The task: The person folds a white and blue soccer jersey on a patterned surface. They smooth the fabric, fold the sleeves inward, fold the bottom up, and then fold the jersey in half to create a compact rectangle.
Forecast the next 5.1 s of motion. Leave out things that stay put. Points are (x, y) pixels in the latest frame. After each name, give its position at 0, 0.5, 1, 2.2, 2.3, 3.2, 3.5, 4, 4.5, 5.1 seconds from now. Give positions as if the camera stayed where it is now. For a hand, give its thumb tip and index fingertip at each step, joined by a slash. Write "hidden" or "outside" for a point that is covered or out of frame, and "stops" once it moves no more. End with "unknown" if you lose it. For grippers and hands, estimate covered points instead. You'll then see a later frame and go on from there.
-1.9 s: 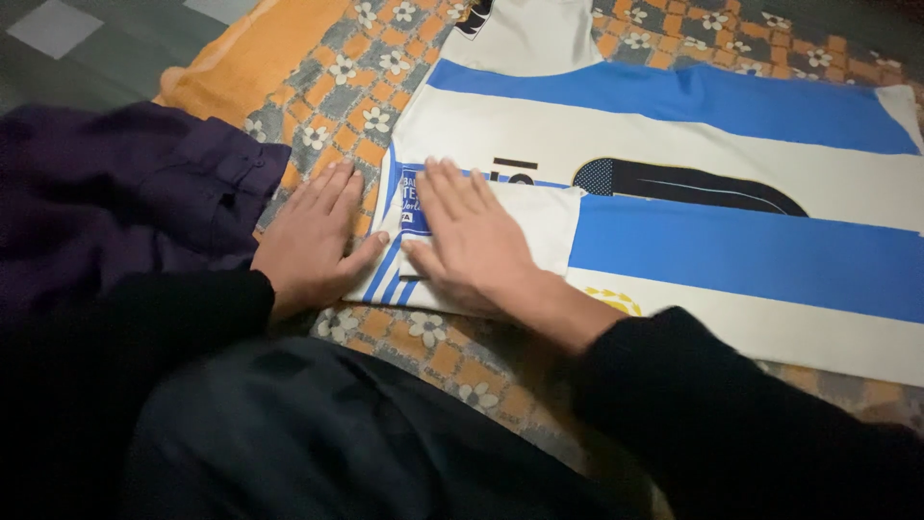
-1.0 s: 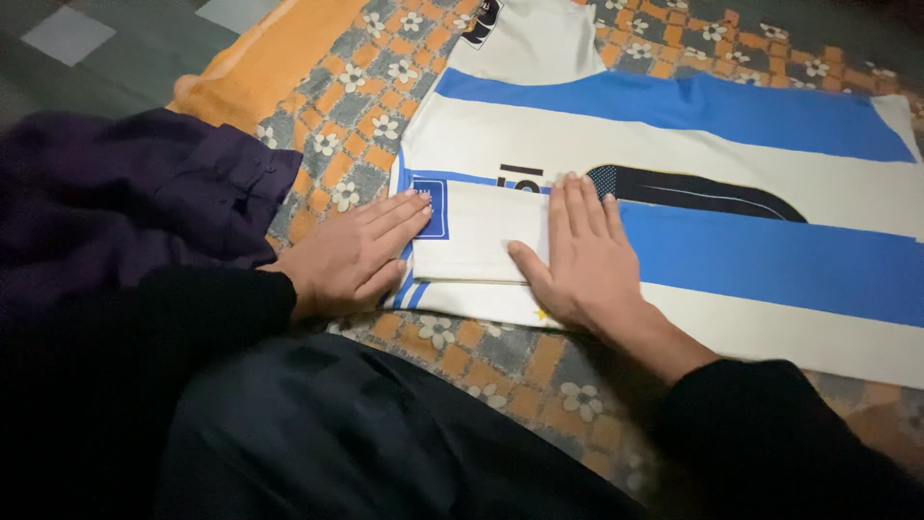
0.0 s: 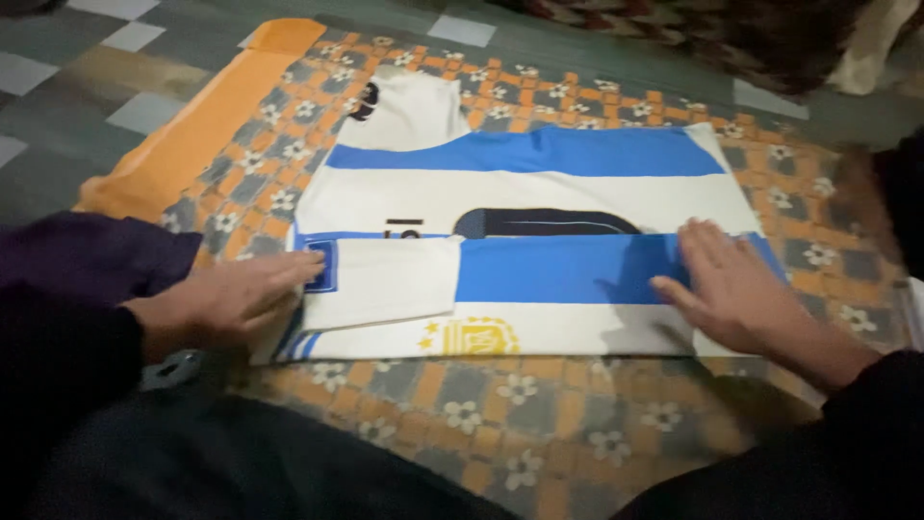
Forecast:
white and blue soccer jersey: (520, 235) (520, 235) (520, 235) (515, 269) (514, 272) (541, 273) (546, 279) (541, 284) stops
left hand: (291, 299)/(320, 263) (471, 165)/(465, 129) (471, 169)/(461, 128) (410, 90)/(404, 93) (403, 94)/(399, 91) (369, 154)/(349, 139) (346, 212)/(334, 203) (363, 235)/(379, 248) (358, 250)/(374, 253) (445, 254)/(431, 247)
right hand: (649, 280)/(675, 225) (631, 166)/(639, 132) (611, 170)/(623, 146) (682, 162)/(677, 126) (683, 160)/(680, 129) (767, 182)/(751, 178) (767, 229)/(768, 236) (760, 229)/(762, 244) (761, 239)/(763, 249) (762, 246)/(762, 252)

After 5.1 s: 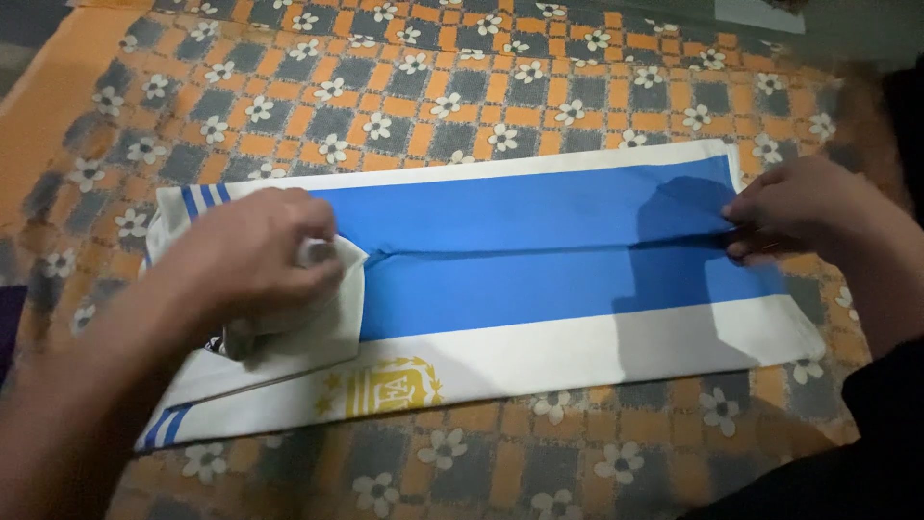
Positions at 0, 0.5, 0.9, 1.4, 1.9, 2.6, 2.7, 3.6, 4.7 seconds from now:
left hand: (338, 266)/(325, 255) (356, 268)/(350, 254) (332, 250)/(339, 259) (333, 252)/(317, 266) (321, 230)/(321, 258) (314, 307)/(329, 288) (312, 309)/(324, 302) (280, 268)/(280, 283) (164, 217)/(170, 207)
right hand: (733, 210)/(732, 215) (729, 211)/(731, 216) (745, 209)/(743, 208) (729, 206)/(747, 215) (754, 204)/(756, 217) (764, 213)/(762, 229) (769, 225)/(763, 238) (786, 223)/(797, 238) (302, 334)/(274, 341)

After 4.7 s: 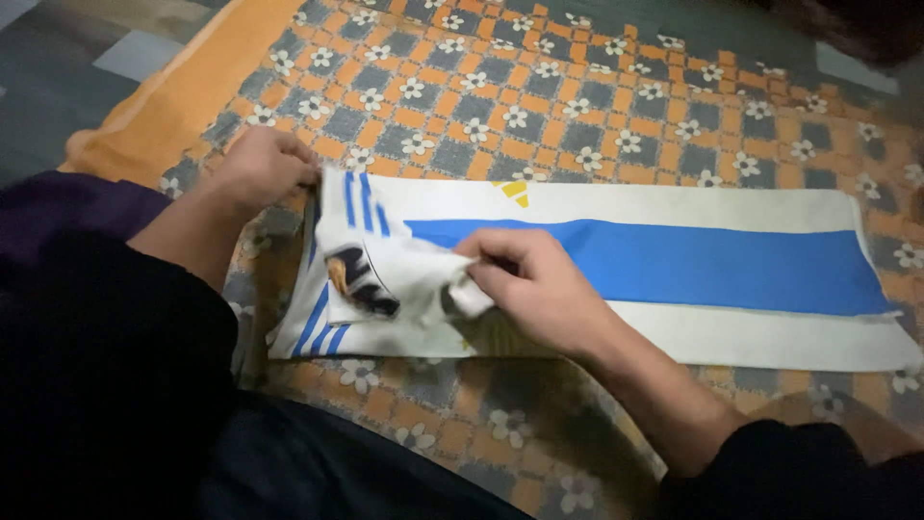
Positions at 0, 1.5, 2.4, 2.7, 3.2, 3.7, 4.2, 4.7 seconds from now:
left hand: (316, 170)/(319, 164) (319, 163)/(319, 173) (309, 167)/(317, 169) (305, 169)/(312, 175) (320, 173)/(319, 175) (501, 274)/(482, 269) (500, 293)/(492, 274) (489, 247)/(488, 251)
right hand: (474, 276)/(444, 280) (402, 318)/(390, 285) (383, 380)/(381, 358) (384, 365)/(381, 357) (556, 360)/(536, 334) (864, 311)/(840, 274) (851, 280)/(862, 273) (866, 256)/(878, 268)

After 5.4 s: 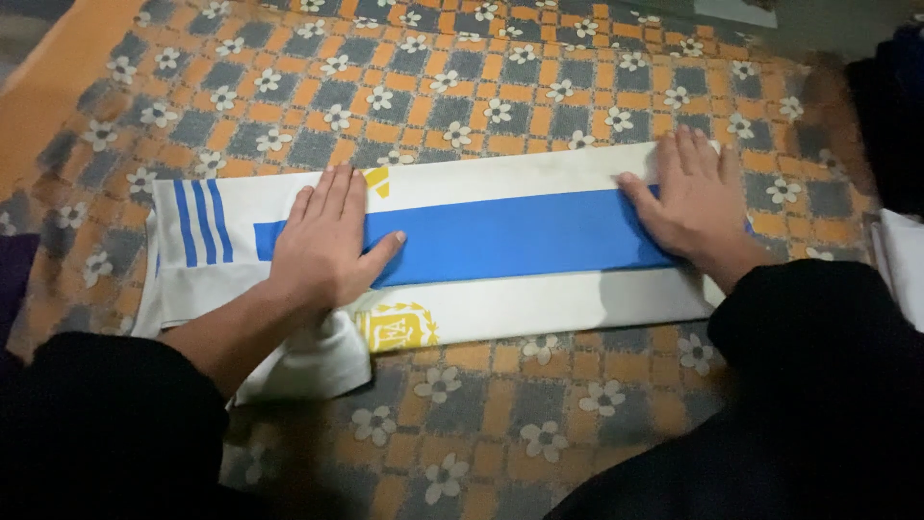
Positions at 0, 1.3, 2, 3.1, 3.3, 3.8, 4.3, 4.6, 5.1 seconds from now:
white and blue soccer jersey: (440, 251) (440, 251) (440, 251) (440, 251) (440, 251) (440, 251) (462, 256) (469, 254) (473, 245)
left hand: (402, 235)/(361, 181) (334, 192)/(300, 168) (431, 223)/(406, 170) (304, 202)/(262, 166) (268, 208)/(223, 167) (240, 195)/(207, 180) (161, 353)/(173, 342) (207, 356)/(242, 323) (263, 304)/(251, 323)
right hand: (611, 174)/(650, 138) (588, 186)/(625, 146) (581, 191)/(607, 167) (622, 176)/(667, 137) (621, 175)/(673, 134) (519, 207)/(547, 177) (351, 340)/(380, 341) (336, 347)/(349, 337) (339, 328)/(374, 318)

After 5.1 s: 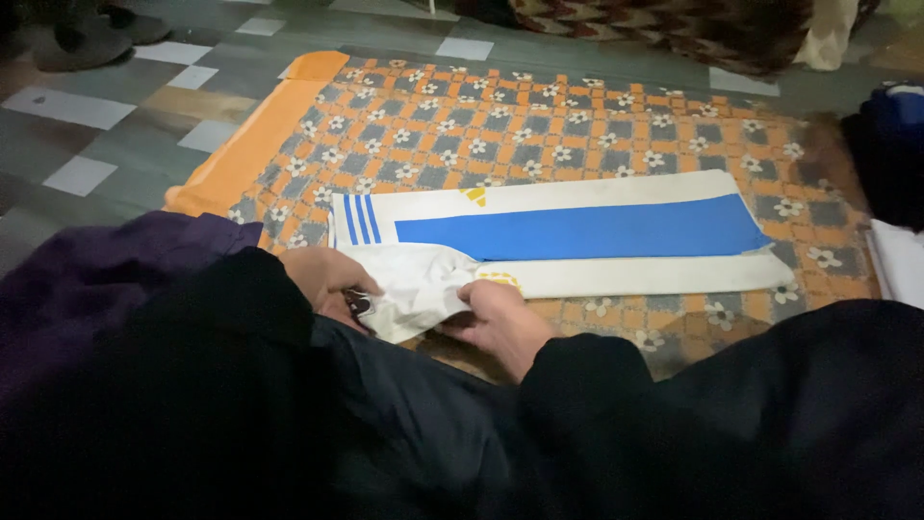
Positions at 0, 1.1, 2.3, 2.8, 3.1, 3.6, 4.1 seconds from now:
left hand: (385, 287)/(371, 305) (352, 325)/(346, 317) (338, 260)/(333, 257) (355, 242)/(351, 237) (377, 263)/(377, 267) (355, 267)/(363, 267) (359, 259)/(360, 256)
right hand: (454, 288)/(472, 292) (445, 323)/(446, 333) (487, 262)/(484, 279) (475, 250)/(477, 263) (405, 324)/(393, 274) (421, 342)/(404, 279) (391, 334)/(365, 288)

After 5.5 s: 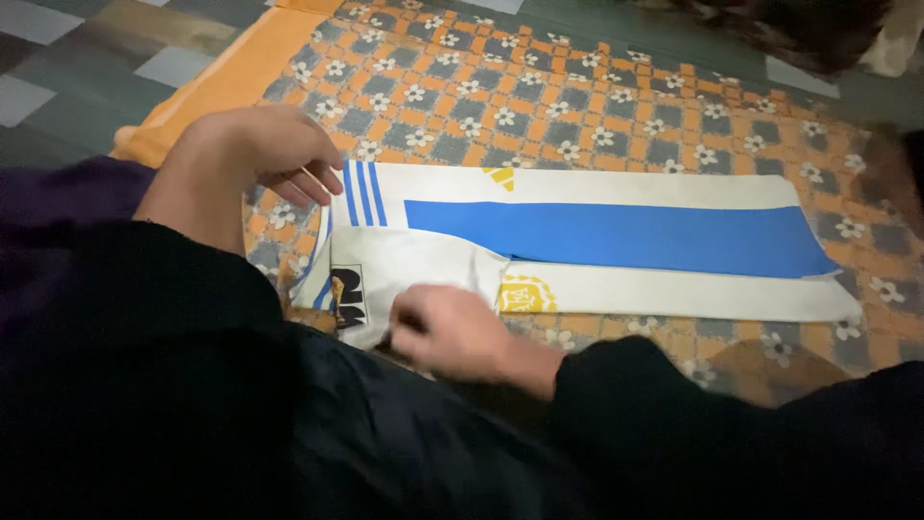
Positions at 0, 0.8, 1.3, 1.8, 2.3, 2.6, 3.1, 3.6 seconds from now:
left hand: (338, 158)/(343, 172) (371, 186)/(362, 190) (367, 201)/(357, 202) (356, 191)/(348, 198) (365, 186)/(357, 194) (367, 187)/(358, 196) (363, 188)/(355, 192) (407, 204)/(399, 215)
right hand: (398, 330)/(396, 329) (476, 213)/(479, 202) (494, 240)/(499, 241) (510, 249)/(510, 255) (491, 211)/(490, 210) (482, 199)/(492, 206) (491, 187)/(486, 196) (424, 218)/(421, 194)

